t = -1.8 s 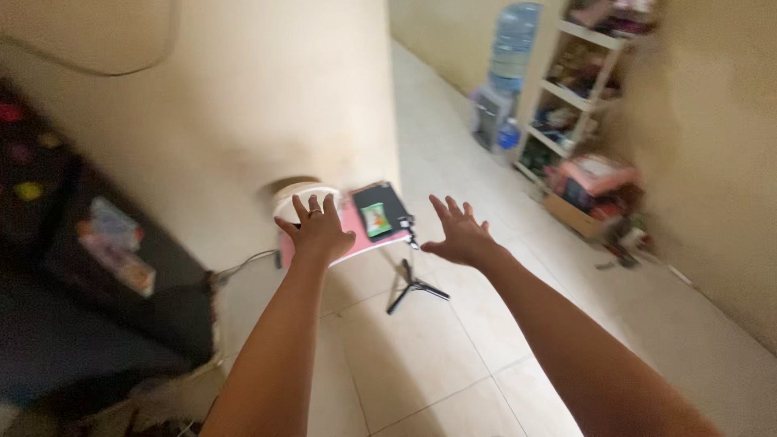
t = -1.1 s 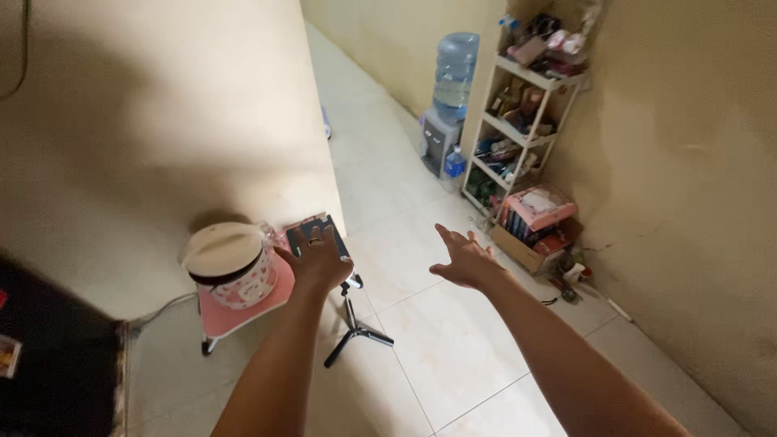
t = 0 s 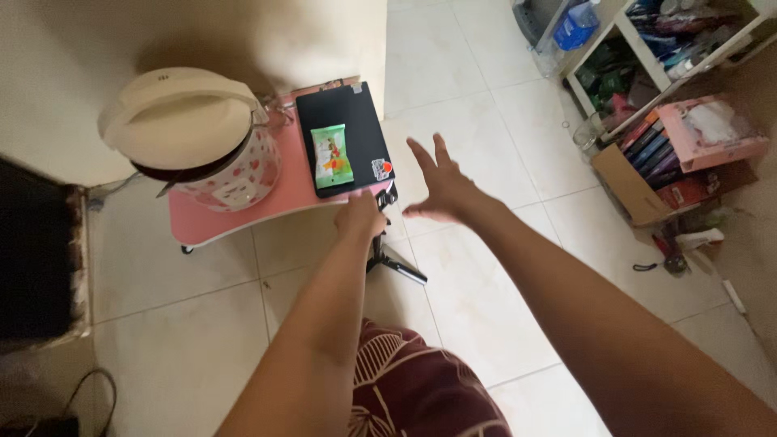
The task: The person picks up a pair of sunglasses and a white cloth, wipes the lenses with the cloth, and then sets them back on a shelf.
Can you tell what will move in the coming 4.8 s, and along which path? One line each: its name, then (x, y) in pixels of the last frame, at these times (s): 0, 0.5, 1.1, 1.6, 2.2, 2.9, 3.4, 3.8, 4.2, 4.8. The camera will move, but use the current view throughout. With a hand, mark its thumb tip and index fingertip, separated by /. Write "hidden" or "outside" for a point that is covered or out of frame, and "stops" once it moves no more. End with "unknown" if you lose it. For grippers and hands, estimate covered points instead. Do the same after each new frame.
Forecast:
black selfie stick tripod: (380, 233) (387, 223) (319, 246) hidden hidden hidden hidden hidden hidden hidden
left hand: (381, 218)/(365, 195) (383, 173)/(383, 169) unknown
right hand: (406, 222)/(409, 138) (402, 221)/(396, 123) unknown

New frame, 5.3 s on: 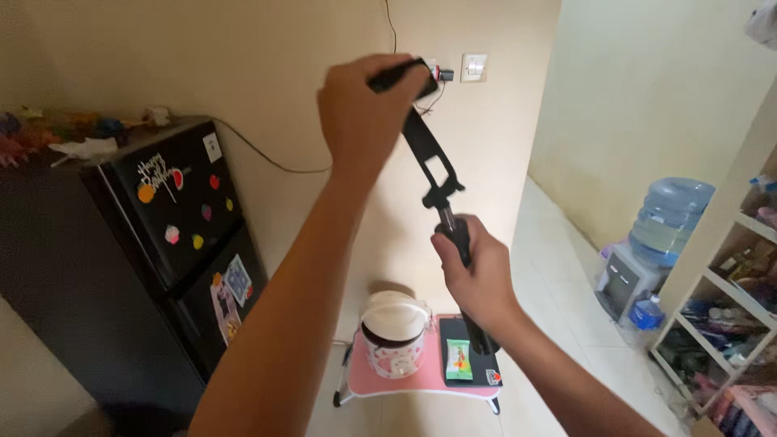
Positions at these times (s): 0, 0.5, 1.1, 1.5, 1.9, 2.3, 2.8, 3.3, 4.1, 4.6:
black selfie stick tripod: (446, 216) (470, 198) (475, 234) (475, 259) (455, 210) (471, 149) (502, 179) (638, 209) outside outside
left hand: (420, 71)/(406, 63) (353, 183)/(362, 168) (341, 193)/(349, 209) (343, 217)/(349, 234) (358, 155)/(367, 181) (434, 155)/(452, 152) (453, 159)/(488, 151) (659, 317)/(577, 162) outside outside
right hand: (436, 241)/(442, 237) (477, 230)/(478, 180) (473, 258)/(497, 235) (483, 276)/(492, 247) (440, 233)/(452, 188) (436, 157)/(448, 115) (468, 145)/(490, 131) (684, 154)/(663, 118) outside outside

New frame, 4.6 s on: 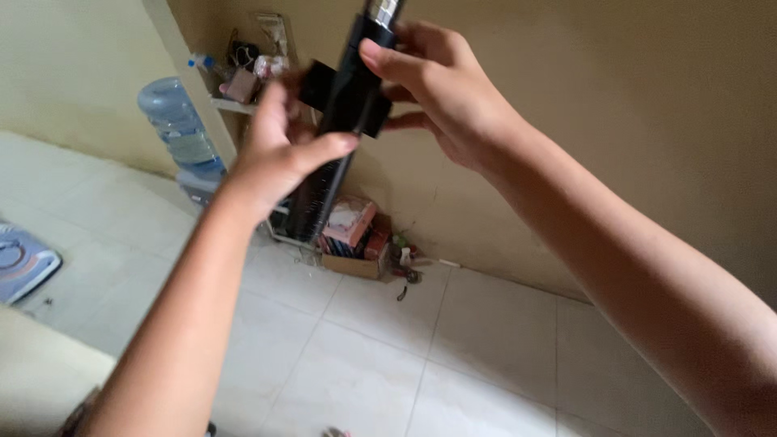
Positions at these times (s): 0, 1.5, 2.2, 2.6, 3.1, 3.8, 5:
black selfie stick tripod: (345, 109) (377, 193) (384, 235) (387, 241) (386, 235) (401, 232) (401, 232)
white pump bottle: hidden hidden (414, 249) (414, 249) (414, 249) (435, 260) (437, 249)
left hand: (349, 142)/(324, 82) (381, 238)/(380, 224) (390, 238)/(388, 232) (384, 256)/(385, 244) (393, 255)/(398, 243) (412, 268)/(420, 257) (416, 267)/(416, 267)
right hand: (368, 48)/(365, 52) (385, 217)/(391, 217) (386, 260)/(395, 260) (391, 265)/(402, 262) (384, 276)/(398, 260) (430, 279)/(435, 269) (433, 262)/(438, 259)

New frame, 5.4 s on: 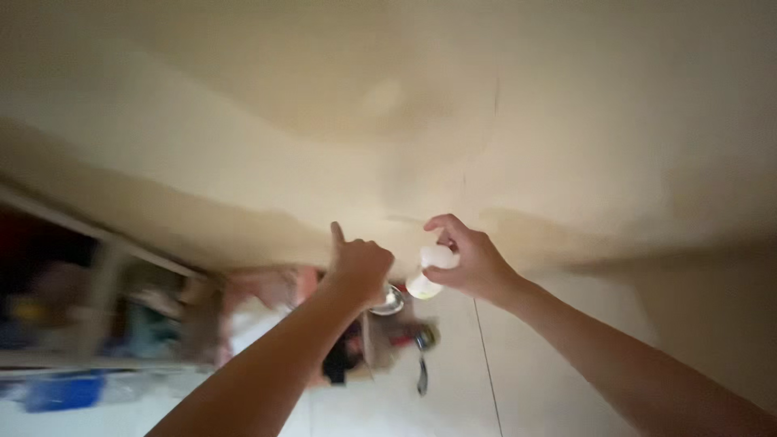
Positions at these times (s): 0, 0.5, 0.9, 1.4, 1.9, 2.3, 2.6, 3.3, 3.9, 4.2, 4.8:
clear bottle with white cap: (387, 299) (90, 244) hidden hidden hidden outside outside outside outside outside outside
white pump bottle: (430, 274) outside hidden hidden hidden hidden hidden hidden hidden outside hidden
left hand: (372, 294)/(374, 277) outside unknown
right hand: (425, 276)/(424, 233) outside unknown

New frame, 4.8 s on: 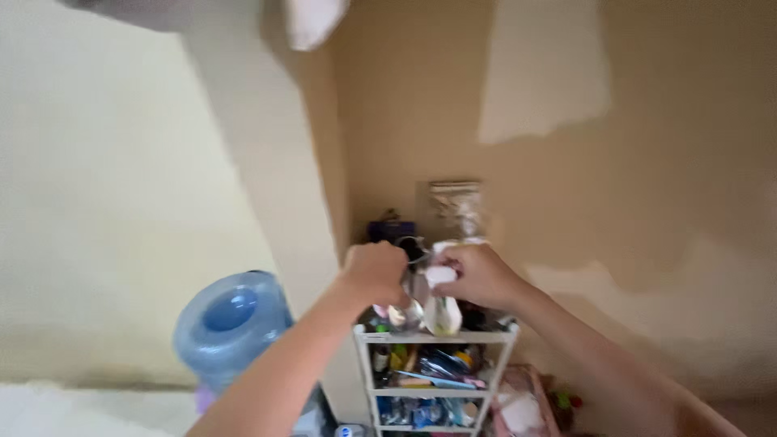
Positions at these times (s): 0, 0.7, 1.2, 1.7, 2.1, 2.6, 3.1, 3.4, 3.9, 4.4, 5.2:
clear bottle with white cap: (404, 312) (252, 373) (182, 338) (188, 303) (205, 291) (213, 294) (221, 299) (220, 297) (223, 305) (232, 297) (247, 284)
white pump bottle: (442, 305) (287, 356) (216, 317) (225, 285) (241, 287) (250, 293) (256, 297) (254, 295) (260, 304) (277, 292) (263, 293)
left hand: (403, 308)/(390, 283) (253, 357)/(250, 329) (180, 328)/(182, 302) (196, 291)/(188, 267) (217, 278)/(210, 259) (228, 281)/(226, 271) (233, 293)/(246, 273) (232, 295)/(247, 272) (245, 294)/(253, 277) (252, 304)/(263, 279) (237, 300)/(250, 250)
right hand: (436, 296)/(436, 270) (274, 338)/(271, 309) (200, 294)/(208, 273) (213, 267)/(226, 250) (232, 269)/(245, 254) (246, 279)/(265, 265) (252, 297)/(268, 268) (249, 302)/(266, 268) (267, 301)/(279, 281) (268, 308)/(286, 274) (237, 304)/(250, 253)

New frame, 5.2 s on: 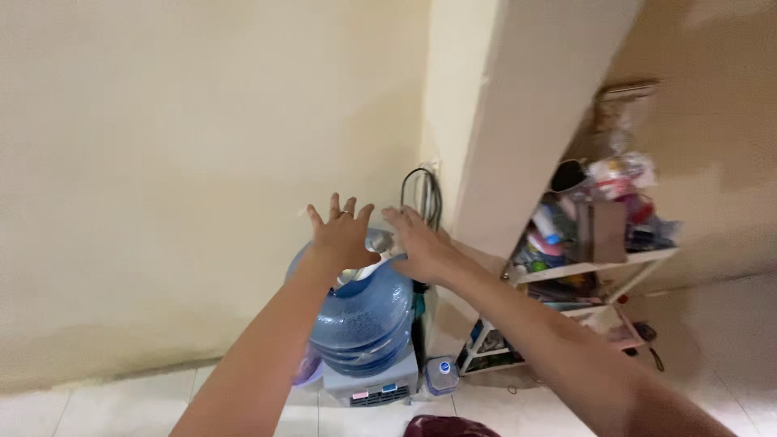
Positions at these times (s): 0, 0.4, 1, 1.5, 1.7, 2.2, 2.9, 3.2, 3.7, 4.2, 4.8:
white-framed sunglasses: (568, 176) (568, 176) (568, 176) (568, 176) (568, 176) (537, 171) (557, 127) (586, 112) (606, 80) (571, 104) (606, 99)
white and red plastic packet: (622, 174) (622, 174) (663, 158) (677, 158) (674, 154) (761, 120) stops
clear spray bottle with blue top: (550, 227) (550, 227) (550, 227) (550, 227) (550, 227) (550, 227) (550, 227) (550, 227) (550, 227) (550, 227) (570, 165)
left hand: (376, 263)/(368, 205) (458, 260)/(464, 214) (592, 180)/(588, 163) (559, 172)/(547, 146) (549, 173)/(542, 132) (524, 148)/(514, 126) (546, 98)/(532, 98) (583, 73)/(566, 69) (603, 87)/(561, 72) (583, 109)/(552, 121) (614, 112)/(583, 106)
right hand: (395, 269)/(389, 209) (492, 248)/(480, 215) (690, 189)/(678, 166) (651, 181)/(642, 158) (627, 175)/(617, 150) (567, 166)/(565, 157) (584, 101)/(585, 95) (602, 84)/(596, 72) (626, 72)/(633, 34) (558, 207)/(538, 170) (548, 185)/(546, 155)

